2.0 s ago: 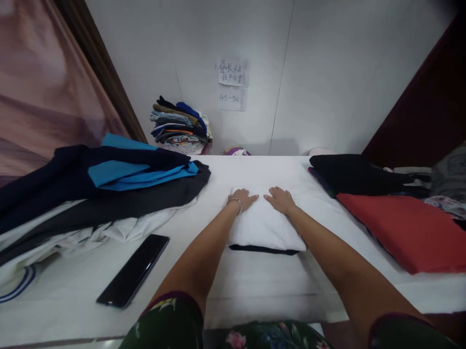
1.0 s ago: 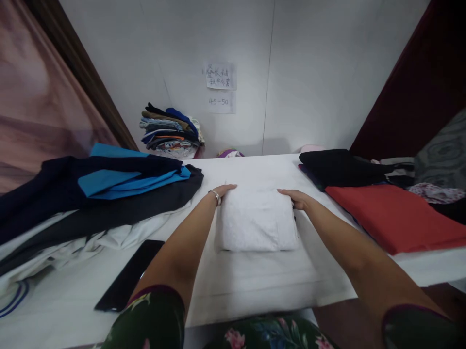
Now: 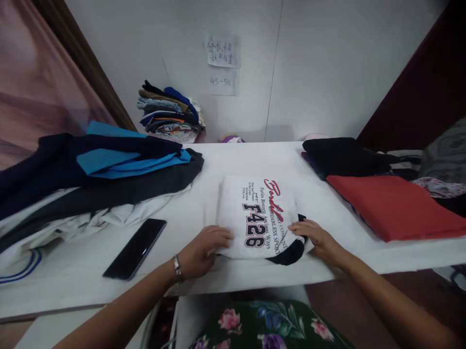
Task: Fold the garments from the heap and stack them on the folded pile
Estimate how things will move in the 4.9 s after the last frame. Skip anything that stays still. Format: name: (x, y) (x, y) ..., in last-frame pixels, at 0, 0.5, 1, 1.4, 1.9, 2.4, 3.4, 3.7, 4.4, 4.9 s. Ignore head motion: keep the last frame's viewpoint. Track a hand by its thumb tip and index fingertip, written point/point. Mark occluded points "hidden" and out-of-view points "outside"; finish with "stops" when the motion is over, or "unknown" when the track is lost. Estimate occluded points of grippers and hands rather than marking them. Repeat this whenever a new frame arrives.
white sweatshirt with F426 print: (258, 218) (261, 224) (261, 224) (261, 224) (259, 224) (258, 219) (272, 207) (272, 208) (275, 210) (367, 180)
left hand: (215, 255)/(232, 249) (261, 213)/(257, 198) (260, 214)/(257, 202) (259, 210)/(256, 198) (230, 194)/(226, 197) (234, 193)/(237, 198) (249, 194)/(249, 196) (248, 193)/(248, 196) (248, 204)/(246, 202) (309, 168)/(309, 169)
right hand: (302, 244)/(293, 237) (264, 226)/(261, 206) (275, 203)/(277, 190) (273, 200)/(275, 190) (295, 209)/(299, 203) (291, 202)/(285, 191) (325, 240)/(317, 239) (304, 224)/(287, 225) (295, 216)/(291, 207) (386, 191)/(370, 181)

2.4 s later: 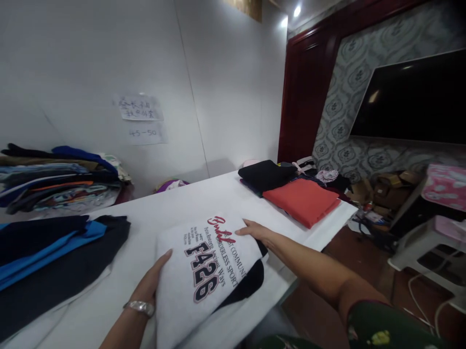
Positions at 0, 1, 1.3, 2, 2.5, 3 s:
white sweatshirt with F426 print: (208, 269) (221, 247) (220, 248) (223, 249) (273, 195) (300, 186)
left hand: (177, 251)/(184, 255) (196, 244)/(199, 245) (195, 243)/(197, 245) (196, 256)/(196, 254) (240, 197)/(242, 197) (268, 219)/(265, 221)
right hand: (236, 233)/(231, 224) (273, 254)/(270, 256) (253, 248)/(241, 258) (244, 245)/(241, 237) (288, 197)/(281, 192) (312, 197)/(313, 193)

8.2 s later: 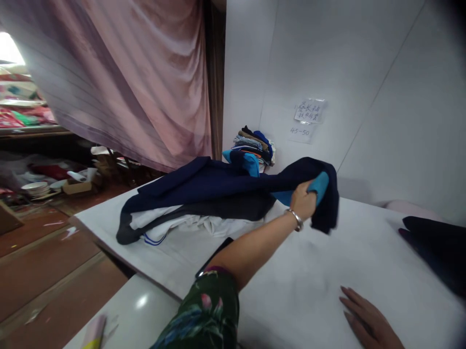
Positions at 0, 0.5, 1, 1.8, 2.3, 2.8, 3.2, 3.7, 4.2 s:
navy and bright blue long-sleeve shirt: hidden (248, 213) (317, 267) (325, 279) (315, 273) (313, 272) (304, 269) (312, 272) (310, 260)
right hand: (348, 320)/(343, 299) (319, 249)/(318, 235) unknown

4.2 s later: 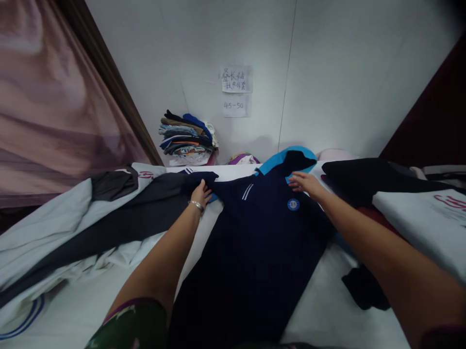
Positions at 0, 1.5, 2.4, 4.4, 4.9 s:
navy and bright blue long-sleeve shirt: (251, 242) (232, 253) (229, 246) (215, 268) (220, 251)
left hand: (204, 179)/(209, 181) (157, 225)/(156, 223) (254, 298)/(247, 299) (214, 321)/(222, 305) (202, 308)/(200, 291)
right hand: (292, 175)/(290, 173) (305, 281)/(297, 264) (403, 266)/(395, 242) (350, 93)/(358, 82) (250, 159)/(249, 151)

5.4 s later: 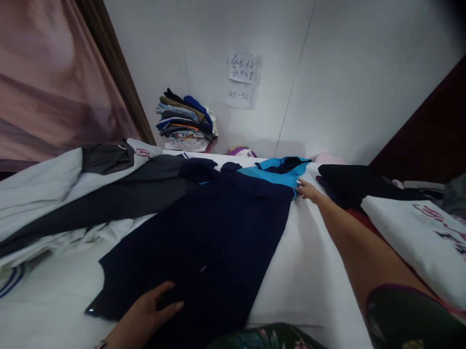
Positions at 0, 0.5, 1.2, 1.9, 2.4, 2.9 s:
left hand: (181, 298)/(178, 285) (189, 291)/(184, 284) (196, 272)/(194, 277) (187, 277)/(184, 279) (187, 286)/(186, 277) (208, 293)/(208, 271)
right hand: (294, 189)/(295, 181) (301, 187)/(302, 185) (271, 192)/(272, 189) (266, 195)/(265, 186) unknown

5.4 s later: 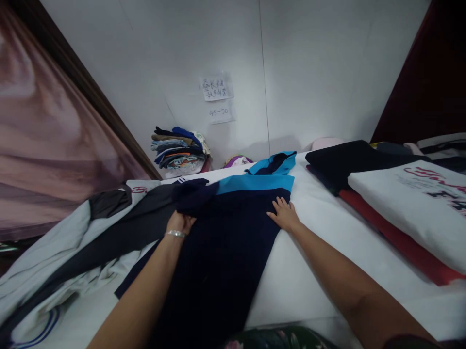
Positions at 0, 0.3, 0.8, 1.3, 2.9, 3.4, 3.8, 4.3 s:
navy and bright blue long-sleeve shirt: (222, 242) (217, 249) (219, 255) hidden (210, 250) (213, 251) (215, 251) (217, 251)
left hand: (192, 211)/(194, 205) (197, 238)/(193, 225) (212, 235)/(204, 222) unknown

